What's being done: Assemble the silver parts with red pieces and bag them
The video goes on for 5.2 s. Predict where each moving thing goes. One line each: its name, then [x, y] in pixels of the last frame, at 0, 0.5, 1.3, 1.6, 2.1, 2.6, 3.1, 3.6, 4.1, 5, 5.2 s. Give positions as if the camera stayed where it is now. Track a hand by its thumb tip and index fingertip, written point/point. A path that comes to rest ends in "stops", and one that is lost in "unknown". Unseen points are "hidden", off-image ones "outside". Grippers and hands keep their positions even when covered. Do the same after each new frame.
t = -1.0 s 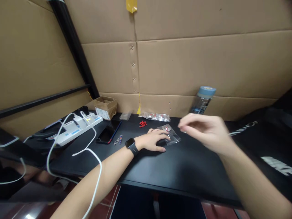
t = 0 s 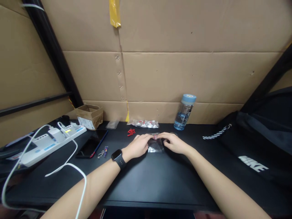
clear plastic bag with assembled parts: [155, 143] [155, 141] [154, 139] [153, 140] [152, 137] [153, 135] [152, 136] [150, 135] [155, 128] [160, 125] [165, 125]
left hand: [147, 145]/[155, 139] [151, 143]/[153, 142] [147, 140]/[147, 147] [148, 140]/[150, 139] [151, 141]/[153, 139] [152, 137]/[151, 139] [153, 138]/[152, 141] [151, 136]/[150, 142] [147, 131]/[148, 141] [147, 136]/[147, 140] [133, 127]/[135, 126]
right hand: [163, 142]/[155, 139] [158, 143]/[157, 142] [159, 138]/[159, 135] [160, 140]/[154, 139] [157, 138]/[154, 137] [156, 141]/[157, 130] [157, 143]/[153, 135] [156, 140]/[151, 138] [164, 132]/[158, 130] [169, 128]/[166, 127] [170, 130]/[168, 129]

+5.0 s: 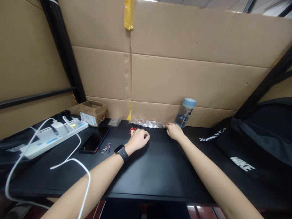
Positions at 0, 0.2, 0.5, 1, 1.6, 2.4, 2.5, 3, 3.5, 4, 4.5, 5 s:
round silver disc: hidden hidden [173, 135] [174, 136] [174, 136] [161, 136] [159, 136] [157, 136] [156, 135] [155, 136] [155, 136] [153, 138]
small red piece: hidden hidden hidden hidden [130, 132] [151, 135] [153, 135] [156, 136] hidden hidden hidden [156, 138]
left hand: [149, 135]/[149, 139] [136, 125]/[137, 125] [120, 121]/[121, 118] [131, 130]/[132, 130] [131, 134]/[129, 135] [152, 136]/[152, 135] [153, 136]/[153, 135] [156, 136]/[154, 137] [154, 136]/[154, 138] [154, 137]/[153, 139] [155, 137]/[155, 138] [156, 140]/[157, 137]
right hand: [169, 129]/[166, 128] [170, 131]/[168, 130] [172, 140]/[169, 135] [174, 139]/[170, 136] [175, 139]/[171, 133] [162, 141]/[159, 131] [160, 142]/[159, 129] [159, 143]/[158, 131] [157, 142]/[158, 131] [156, 143]/[158, 135] [158, 136]/[157, 140] [159, 138]/[158, 140]

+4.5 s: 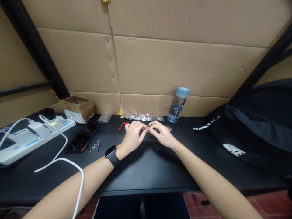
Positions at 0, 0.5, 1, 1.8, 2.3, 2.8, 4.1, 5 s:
round silver disc: [147, 129] [145, 131] [148, 136] [147, 140] stops
small red piece: hidden [149, 131] [149, 135] [148, 136] [148, 137] stops
round silver disc: [169, 128] [169, 128] [169, 128] [168, 128] [167, 127] [167, 128] [150, 129] [149, 129]
small red piece: hidden hidden hidden hidden hidden [123, 125] [148, 130] [148, 131]
left hand: [146, 129]/[146, 131] [148, 133]/[148, 130] [149, 136]/[149, 136] [148, 138]/[147, 138] [148, 140]/[149, 138] [122, 126]/[121, 125] [148, 130]/[148, 129] [147, 129]/[147, 129]
right hand: [150, 129]/[148, 132] [151, 130]/[150, 133] [150, 134]/[151, 137] [165, 125]/[162, 126] [170, 130]/[167, 125] [168, 131]/[165, 127] [152, 135]/[150, 124] [151, 136]/[151, 125]

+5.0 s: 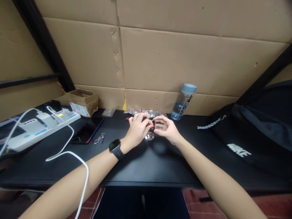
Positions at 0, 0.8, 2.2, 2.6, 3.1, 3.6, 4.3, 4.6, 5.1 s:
round silver disc: [154, 125] [154, 123] [160, 127] [162, 129] stops
clear plastic bag: hidden hidden hidden [110, 112] [111, 112] [114, 111] [111, 112] [108, 108] [150, 120]
left hand: [151, 125]/[151, 125] [152, 124]/[152, 124] [130, 115]/[131, 109] [111, 111]/[109, 109] [109, 109]/[108, 110] [111, 110]/[110, 110] [110, 114]/[107, 112] [105, 106]/[105, 106] [149, 125]/[149, 126]
right hand: [155, 132]/[155, 121] [155, 126]/[154, 128] [163, 126]/[164, 129] [165, 126]/[166, 129] stops

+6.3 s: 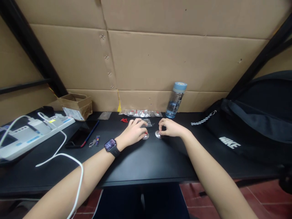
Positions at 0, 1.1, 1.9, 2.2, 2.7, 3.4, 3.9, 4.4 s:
round silver disc: [145, 136] [148, 126] [145, 122] [145, 122] [146, 122] [159, 120] [157, 131] [154, 130]
round silver disc: [158, 134] [154, 126] [146, 123] [146, 122] [147, 122] [161, 120] [158, 131] [155, 130]
small red piece: hidden [155, 127] hidden hidden [149, 124] [162, 120] [161, 130] [157, 129]
left hand: [146, 134]/[147, 134] [146, 125]/[145, 126] [144, 121]/[143, 121] [143, 120]/[143, 120] [143, 121]/[143, 120] [146, 136]/[150, 134] [150, 143]/[153, 136] [152, 144]/[155, 136]
right hand: [160, 133]/[160, 132] [157, 124]/[156, 125] [148, 123]/[148, 120] [147, 123]/[145, 116] [145, 128]/[145, 116] [161, 126]/[158, 119] [160, 136]/[158, 132] [156, 134]/[155, 130]

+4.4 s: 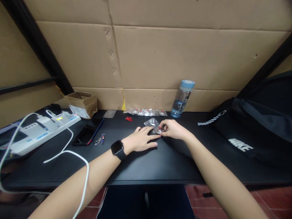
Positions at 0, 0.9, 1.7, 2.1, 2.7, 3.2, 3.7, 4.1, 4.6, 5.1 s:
round silver disc: [159, 130] [155, 127] [154, 126] [154, 125] [149, 130] [148, 125] [151, 131] [151, 131] [150, 132] [151, 133]
round silver disc: [160, 130] [156, 127] [155, 126] [155, 125] [150, 131] [149, 126] [151, 131] stops
small red piece: [162, 128] hidden hidden hidden [147, 132] [149, 126] [152, 131] [153, 130] hidden hidden
clear plastic bag: [153, 126] [152, 125] [155, 128] [154, 126] [150, 132] [149, 124] [151, 128] [151, 129] [150, 131] [151, 133]
left hand: [157, 145]/[160, 136] [157, 144]/[161, 137] [156, 147]/[161, 139] [151, 139]/[159, 129] [149, 126]/[148, 126] [145, 121]/[142, 120] [148, 126]/[149, 124] [147, 127]/[147, 125] [141, 127]/[147, 129] [150, 133]/[148, 129]
right hand: [161, 134]/[160, 130] [159, 130]/[159, 129] [157, 127]/[159, 125] [157, 127]/[158, 126] [154, 129]/[153, 126] [154, 127]/[155, 118] [155, 126]/[155, 117] [156, 126]/[155, 125] [157, 129]/[155, 131] [153, 134]/[155, 131]

